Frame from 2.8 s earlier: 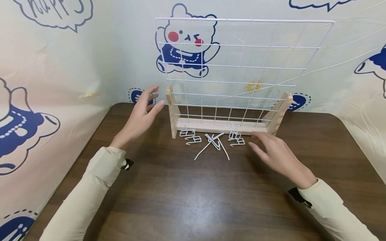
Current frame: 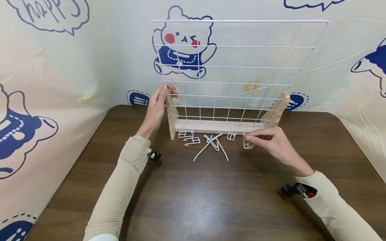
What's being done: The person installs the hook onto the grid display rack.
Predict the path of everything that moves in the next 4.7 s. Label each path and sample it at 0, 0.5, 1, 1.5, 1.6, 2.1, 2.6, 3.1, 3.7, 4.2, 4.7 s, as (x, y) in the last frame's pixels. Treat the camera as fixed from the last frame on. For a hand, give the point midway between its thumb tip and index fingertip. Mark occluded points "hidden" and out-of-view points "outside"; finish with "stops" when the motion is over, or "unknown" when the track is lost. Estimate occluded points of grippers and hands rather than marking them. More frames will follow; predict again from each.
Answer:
short white wire hook: (247, 141) (257, 129) (276, 106) (287, 86) (289, 81) (298, 64) (297, 57) (300, 62) stops
right hand: (242, 139) (254, 128) (277, 106) (289, 84) (295, 78) (305, 59) (302, 51) (297, 66) (304, 94) (268, 115) (241, 127)

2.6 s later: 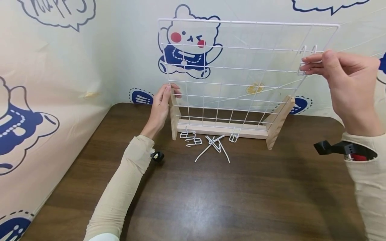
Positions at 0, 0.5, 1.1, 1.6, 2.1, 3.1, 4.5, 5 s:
short white wire hook: (233, 137) (233, 137) (233, 137) (233, 137) (233, 137) (234, 139) (240, 135) (246, 125)
right hand: (311, 55) (306, 70) (312, 98) (274, 118) (245, 129) (230, 138) (236, 131) (243, 124)

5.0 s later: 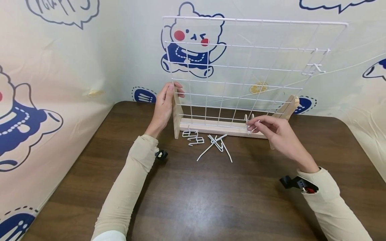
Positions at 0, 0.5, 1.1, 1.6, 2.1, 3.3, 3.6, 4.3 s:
short white wire hook: (249, 125) (254, 119) (258, 108) (262, 91) (262, 80) (263, 55) (261, 62) (262, 61)
right hand: (247, 124) (250, 119) (255, 111) (259, 97) (258, 87) (256, 56) (253, 71) (251, 81)

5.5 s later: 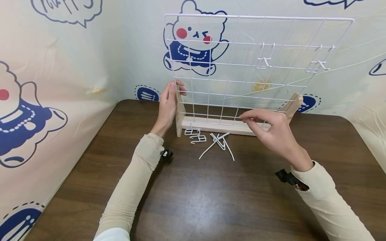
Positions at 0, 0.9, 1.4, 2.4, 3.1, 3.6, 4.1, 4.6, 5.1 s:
long white wire hook: (225, 141) (225, 141) (225, 141) (226, 140) (241, 142) (243, 147) (241, 146) (241, 142) (240, 148)
right hand: (238, 120) (229, 136) (223, 145) (228, 144) (240, 144) (240, 148) (236, 142) (236, 139) (234, 143)

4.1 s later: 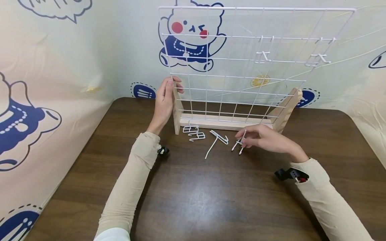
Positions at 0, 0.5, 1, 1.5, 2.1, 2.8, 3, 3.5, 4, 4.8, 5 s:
long white wire hook: (240, 143) (240, 139) (239, 145) (240, 141) (234, 132) (229, 119) (224, 115) (220, 106) (216, 93) (213, 69) (214, 61)
right hand: (234, 139) (235, 136) (233, 140) (233, 136) (228, 129) (219, 120) (217, 116) (207, 108) (200, 99) (197, 81) (198, 74)

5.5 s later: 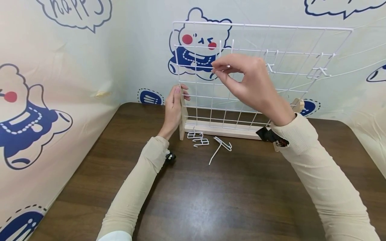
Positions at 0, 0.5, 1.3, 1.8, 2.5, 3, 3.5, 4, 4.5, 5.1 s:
right hand: (209, 70) (207, 74) (214, 84) (216, 107) (216, 134) (213, 142) (209, 149) (209, 155) (212, 151) (216, 147)

